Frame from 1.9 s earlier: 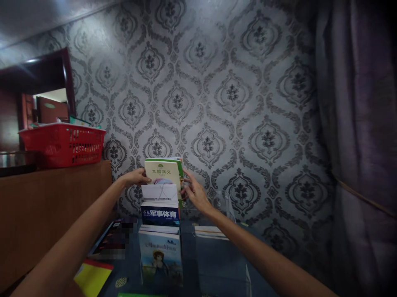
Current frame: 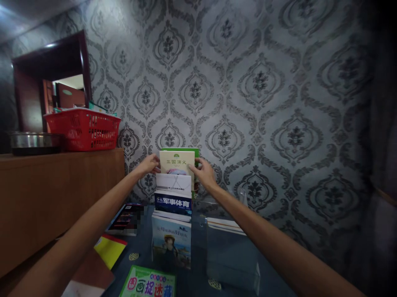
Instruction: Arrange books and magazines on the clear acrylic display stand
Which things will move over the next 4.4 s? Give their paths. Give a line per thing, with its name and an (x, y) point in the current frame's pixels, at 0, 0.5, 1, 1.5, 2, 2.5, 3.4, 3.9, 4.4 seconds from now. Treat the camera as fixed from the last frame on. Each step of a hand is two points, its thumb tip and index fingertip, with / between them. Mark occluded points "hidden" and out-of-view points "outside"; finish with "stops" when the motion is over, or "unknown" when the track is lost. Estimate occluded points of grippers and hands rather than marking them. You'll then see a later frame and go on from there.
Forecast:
cream Three Kingdoms book: (177, 168) (181, 169) (215, 177) (218, 177) (224, 177) (224, 178) (223, 177) (221, 178) hidden
green Journey to the West book: (197, 155) (189, 150) (178, 168) stops
left hand: (161, 165)/(159, 161) (167, 154)/(167, 156) (169, 158)/(169, 156) (170, 159)/(170, 156) (171, 175)/(172, 171) (170, 171)/(172, 171) (171, 176)/(172, 173) (170, 177)/(172, 174) (160, 178)/(160, 174)
right hand: (189, 165)/(191, 162) (190, 166)/(190, 166) (227, 167)/(223, 165) (232, 168)/(228, 165) (235, 169)/(233, 166) (237, 172)/(236, 168) (233, 169)/(234, 169) (232, 170)/(234, 170) unknown

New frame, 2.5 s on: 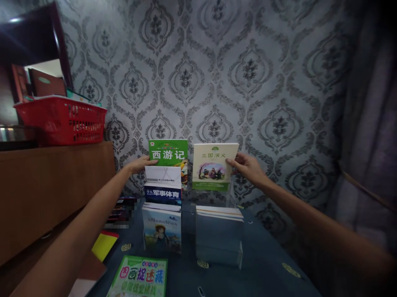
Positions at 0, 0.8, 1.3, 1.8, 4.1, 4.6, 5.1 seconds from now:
red and black folk culture book: (123, 210) (123, 210) (123, 210) (123, 210) hidden (120, 204) (112, 219)
left hand: (160, 163)/(162, 163) (161, 168)/(163, 165) (160, 169)/(163, 166) (150, 171)/(151, 166) unknown

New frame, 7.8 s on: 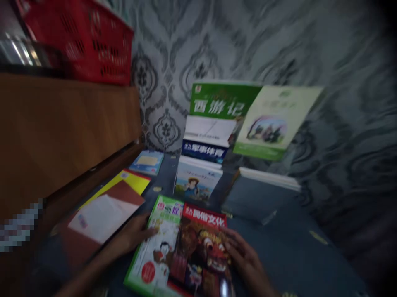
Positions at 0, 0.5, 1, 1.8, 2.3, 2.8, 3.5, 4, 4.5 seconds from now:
green hidden-picture puzzle book: hidden (136, 260) (167, 238) (171, 239) (171, 247) (169, 245) (186, 208) (177, 208) (180, 195)
red and black folk culture book: (202, 250) (178, 233) (115, 205) (118, 194) stops
right hand: (224, 236)/(219, 227) (195, 217)/(193, 206) (187, 218)/(187, 205) (191, 223)/(193, 207) (156, 224)/(151, 209) (183, 254)/(187, 228) (205, 224)/(209, 216) (198, 226)/(198, 227) (207, 203)/(201, 205)

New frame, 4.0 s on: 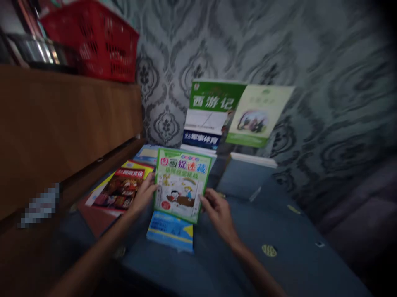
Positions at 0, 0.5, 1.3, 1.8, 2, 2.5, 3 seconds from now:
green hidden-picture puzzle book: (181, 185) (184, 170) (200, 183) (249, 135) (380, 22) (258, 68) (240, 83)
right hand: (198, 194)/(198, 198) (205, 174)/(200, 180) (225, 188)/(215, 189) (277, 150)/(261, 156) (336, 78)/(316, 84) (259, 84)/(258, 88) (246, 98)/(246, 101)

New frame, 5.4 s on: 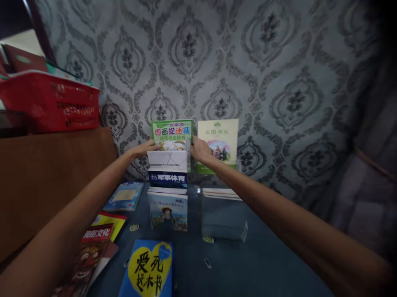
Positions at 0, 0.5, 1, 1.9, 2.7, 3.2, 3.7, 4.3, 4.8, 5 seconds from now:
red and black folk culture book: (87, 257) (87, 257) (87, 257) (87, 257) (63, 279) (76, 296) outside (140, 247) stops
brown hidden-picture puzzle book: (105, 258) (105, 258) (105, 258) (105, 258) (105, 258) (48, 292) (57, 288) (38, 283) outside outside
left hand: (162, 148)/(163, 144) (165, 147)/(167, 144) (164, 148)/(167, 148) (116, 193)/(115, 192) (73, 253)/(74, 239) (65, 258)/(69, 251) (57, 281)/(50, 264) (14, 294)/(36, 277) (77, 296)/(94, 294) (103, 292)/(114, 276)
right hand: (193, 148)/(189, 142) (191, 154)/(189, 150) (196, 160)/(190, 155) (185, 203)/(180, 196) (89, 274)/(102, 264) (100, 277)/(109, 265) (147, 279)/(158, 254) (97, 256)/outside outside outside

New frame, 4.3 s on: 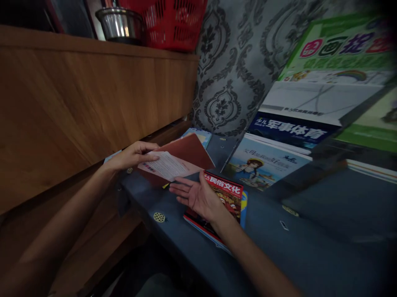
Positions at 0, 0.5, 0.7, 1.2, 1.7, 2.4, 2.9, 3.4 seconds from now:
brown hidden-picture puzzle book: (176, 160) (208, 207) (213, 220) (214, 218) (214, 218) (241, 225) (370, 164) outside
left hand: (161, 159)/(165, 158) (181, 182)/(191, 187) (194, 189)/(198, 185) (197, 194)/(200, 185) (197, 194)/(198, 185) (226, 194)/(221, 192) (281, 119)/(258, 120) (263, 115)/(247, 113)
right hand: (196, 166)/(175, 178) (234, 220)/(232, 215) (246, 227)/(248, 223) (224, 197)/(233, 187) (221, 260)/(245, 231) (278, 249)/(266, 230) outside/(376, 185) (394, 162)/(344, 166)

